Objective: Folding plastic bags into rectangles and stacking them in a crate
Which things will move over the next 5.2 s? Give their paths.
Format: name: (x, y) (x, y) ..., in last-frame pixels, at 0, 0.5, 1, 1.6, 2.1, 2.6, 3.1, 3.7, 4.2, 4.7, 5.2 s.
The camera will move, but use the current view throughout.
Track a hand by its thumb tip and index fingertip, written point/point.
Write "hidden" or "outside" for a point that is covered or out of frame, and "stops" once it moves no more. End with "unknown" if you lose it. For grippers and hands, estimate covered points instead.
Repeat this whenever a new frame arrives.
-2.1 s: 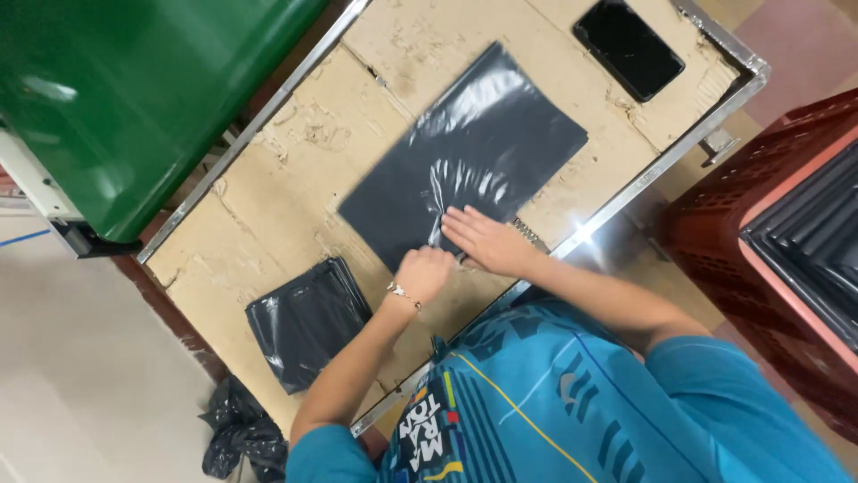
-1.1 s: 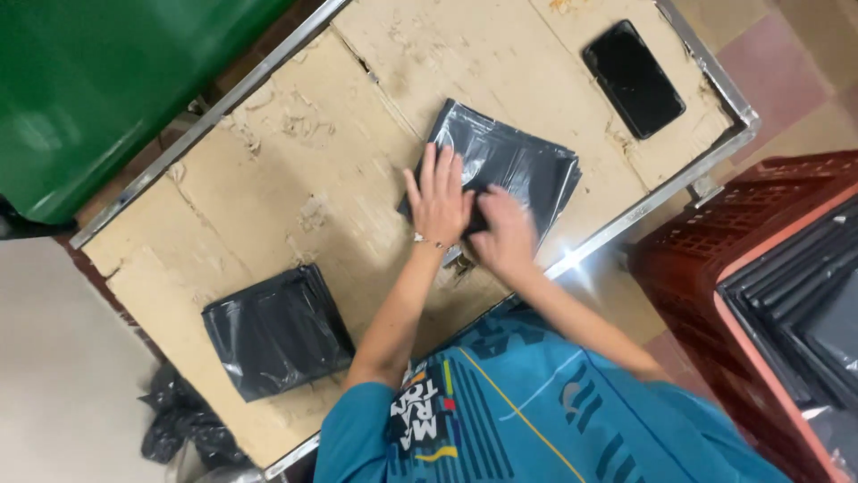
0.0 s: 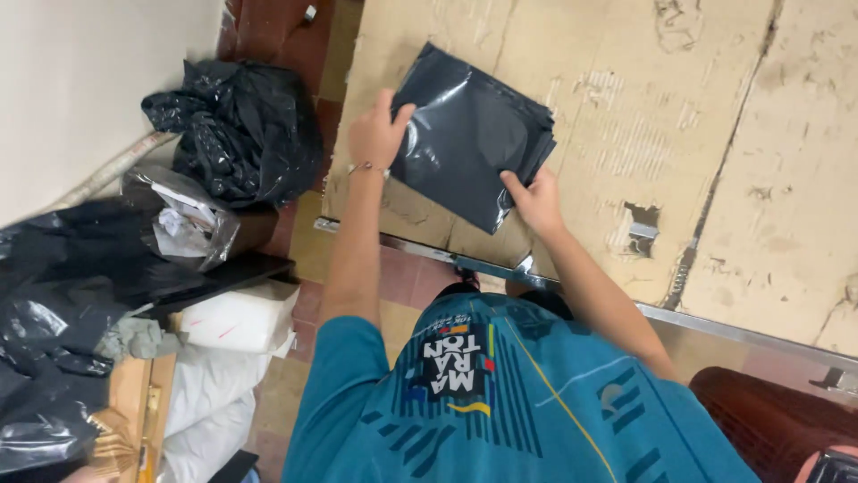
black plastic bag: (469, 134) (468, 122) (474, 139) (787, 441) outside hidden hidden hidden hidden hidden hidden
black plastic bag: hidden hidden (468, 141) (783, 442) outside hidden hidden hidden hidden hidden hidden
black plastic bag: hidden hidden hidden hidden hidden hidden outside outside (549, 10) (558, 17) (516, 70)
left hand: (415, 110)/(392, 99) (446, 149)/(436, 106) (447, 107)/(423, 82) (609, 255)/(619, 220) (528, 120)/(530, 111) (533, 14)/(548, 19) outside (457, 137)/(467, 150) (540, 72)/(554, 64) (512, 63)/(516, 57) (471, 202)/(477, 196)
right hand: (506, 175)/(511, 160) (440, 209)/(439, 174) (470, 202)/(493, 145) outside outside (732, 246)/(743, 224) outside (671, 179)/(633, 170) (595, 161)/(594, 159) (587, 201)/(629, 167) (588, 163)/(576, 176)

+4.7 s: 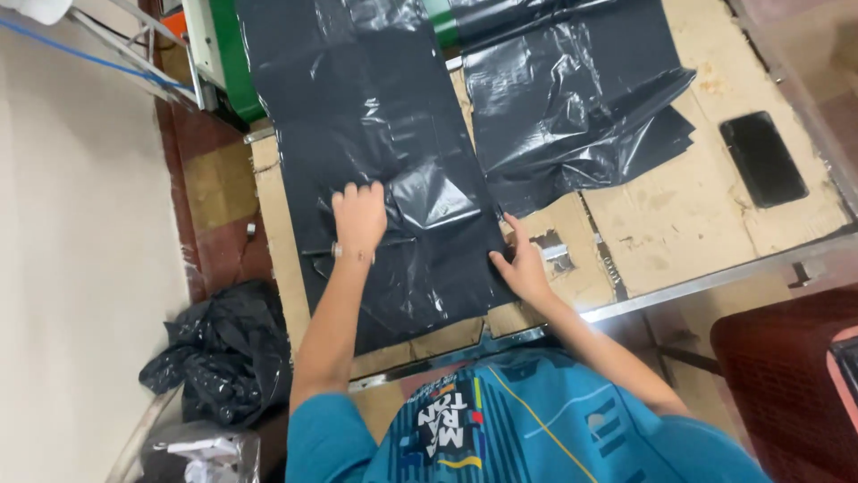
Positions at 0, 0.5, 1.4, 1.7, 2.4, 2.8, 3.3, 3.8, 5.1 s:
black plastic bag: (382, 161) (379, 205) (382, 254) (433, 375) (408, 193) (396, 191) (392, 200) (390, 206) (409, 215)
left hand: (375, 201)/(376, 196) (410, 309)/(413, 302) (296, 459)/(298, 419) outside (317, 211)/(315, 218) (306, 206)/(292, 212) (370, 312)/(361, 333) (352, 318)/(346, 319) (433, 225)/(426, 201)
right hand: (493, 256)/(503, 216) (475, 229)/(479, 241) (544, 292)/(513, 277) (643, 382)/(622, 365) (442, 114)/(456, 103) (442, 110)/(452, 96) (511, 226)/(524, 207) (511, 219)/(518, 210) (418, 107)/(421, 88)

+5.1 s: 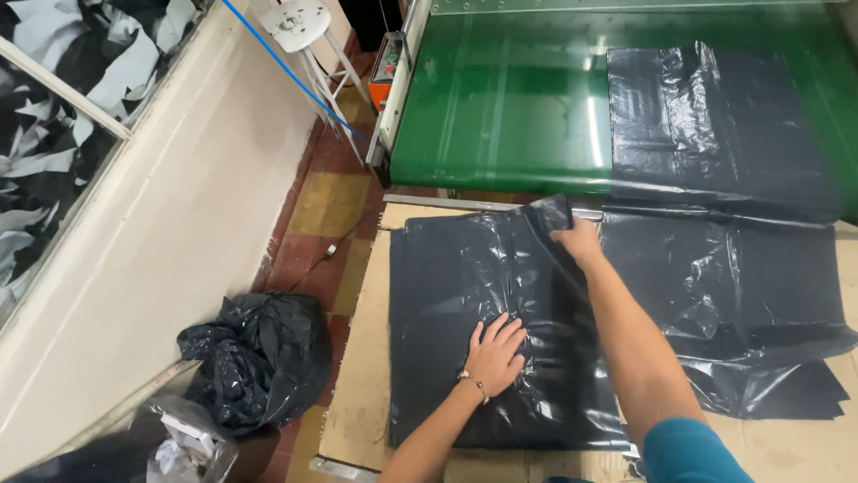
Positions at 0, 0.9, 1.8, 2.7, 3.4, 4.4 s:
black plastic bag: (499, 329) (498, 359) (484, 370) (514, 383) (506, 385) (420, 358)
black plastic bag: (717, 235) (717, 235) (717, 235) (717, 235) (717, 235) (673, 257)
left hand: (522, 353)/(524, 327) (405, 331)/(389, 308) (442, 440)/(429, 385) (452, 364)/(447, 367) (501, 337)/(511, 318) (479, 324)/(457, 290)
right hand: (550, 237)/(558, 222) (605, 387)/(586, 388) (535, 363)/(549, 329) (554, 435)/(542, 439) (562, 411)/(573, 381) (800, 357)/(848, 366)

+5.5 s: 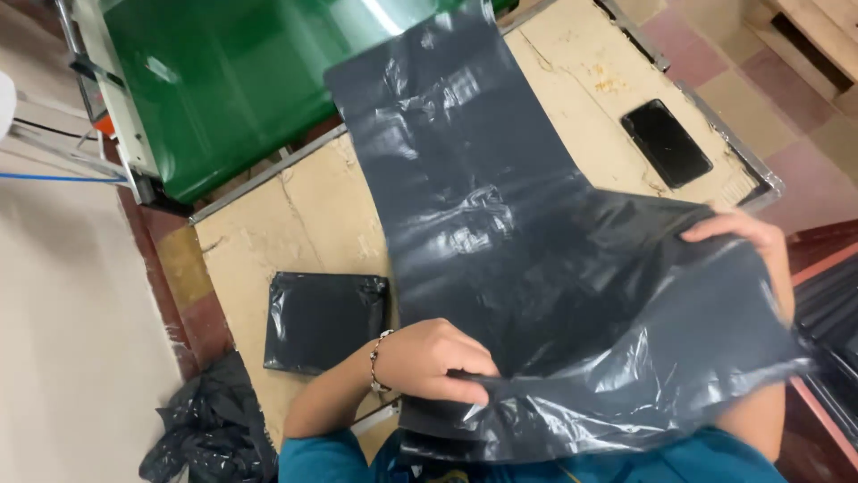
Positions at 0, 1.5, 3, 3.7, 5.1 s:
black plastic bag: (516, 255) (450, 141) (508, 206) (548, 197) (486, 272)
left hand: (485, 394)/(490, 384) (468, 171)/(457, 150) (518, 267)/(506, 270) (489, 184)/(475, 189) (423, 264)/(414, 255)
right hand: (716, 246)/(692, 239) (470, 47)/(480, 38) (510, 290)/(504, 267) (584, 232)/(577, 239) unknown

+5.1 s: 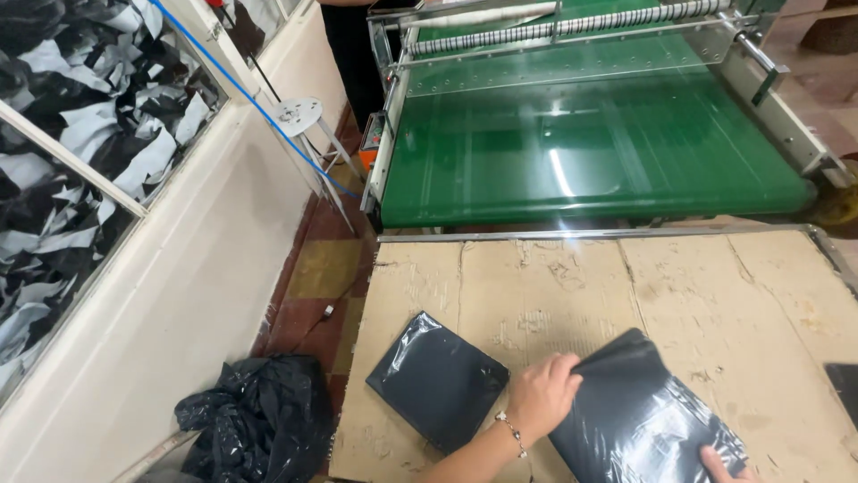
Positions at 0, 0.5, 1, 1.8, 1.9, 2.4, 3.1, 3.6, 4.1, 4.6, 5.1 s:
black plastic bag: (437, 381) (437, 381) (437, 381) (437, 381) (443, 384) (478, 399) (557, 433) outside outside outside outside
black plastic bag: (643, 416) (609, 425) (612, 434) (462, 369) (448, 361) (448, 359) (567, 439) outside outside outside outside
left hand: (578, 375)/(574, 363) (555, 383)/(546, 378) (552, 402)/(538, 403) (412, 347)/(403, 343) (400, 343)/(390, 342) (433, 350)/(403, 322) (546, 411)/(546, 409) outside outside outside outside

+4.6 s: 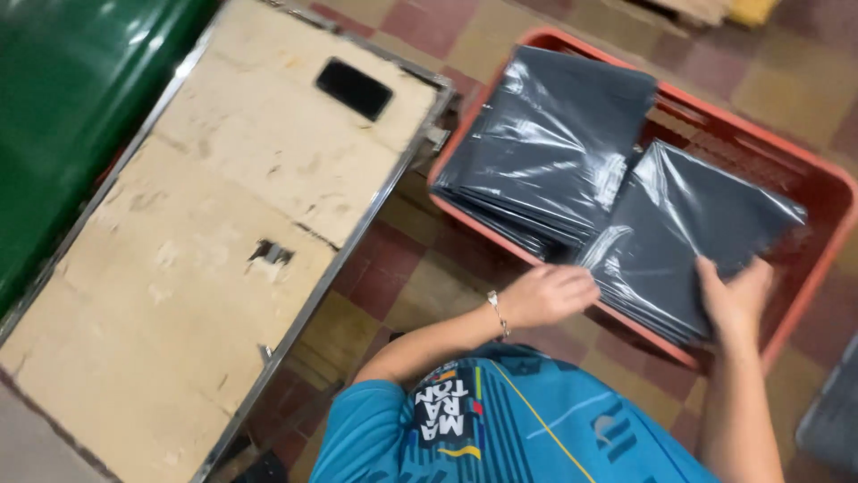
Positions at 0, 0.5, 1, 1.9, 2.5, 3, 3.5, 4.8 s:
black plastic bag: (684, 241) (540, 307) hidden hidden hidden hidden hidden hidden
black plastic bag: (684, 246) (541, 310) hidden hidden hidden hidden hidden hidden
left hand: (584, 293)/(594, 295) (323, 337)/(321, 327) (198, 408)/(202, 405) (162, 335)/(165, 342) (163, 334)/(163, 342) stops
right hand: (704, 261)/(743, 252) (397, 257)/(391, 256) (214, 311)/(217, 312) (258, 216)/(246, 197) stops

